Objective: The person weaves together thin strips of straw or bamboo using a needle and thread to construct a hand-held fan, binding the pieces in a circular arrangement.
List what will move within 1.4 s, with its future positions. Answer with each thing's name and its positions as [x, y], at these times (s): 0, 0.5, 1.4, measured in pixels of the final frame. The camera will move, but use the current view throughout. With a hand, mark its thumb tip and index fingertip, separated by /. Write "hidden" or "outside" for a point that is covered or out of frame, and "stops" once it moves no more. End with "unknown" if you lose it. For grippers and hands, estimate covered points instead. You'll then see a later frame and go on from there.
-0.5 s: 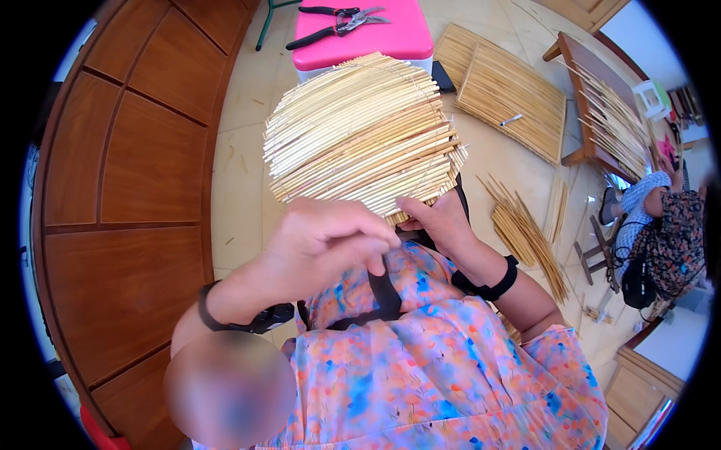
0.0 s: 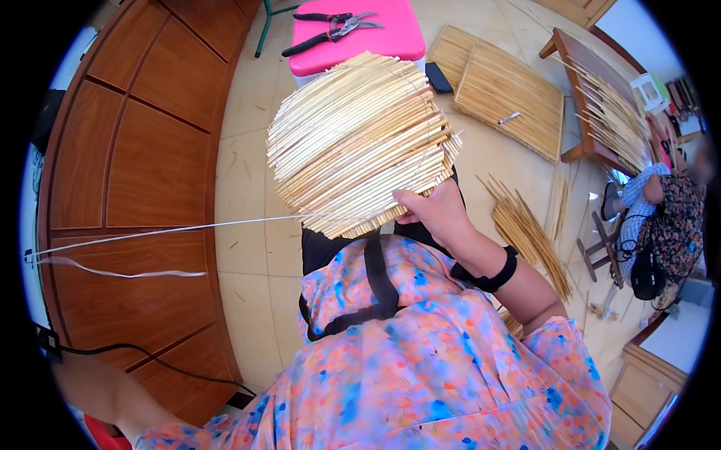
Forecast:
needle with white thread: [256, 213] [172, 191] [348, 218]
right hand: [395, 193]/[397, 175] [404, 196]/[402, 185] [407, 207]/[408, 188]

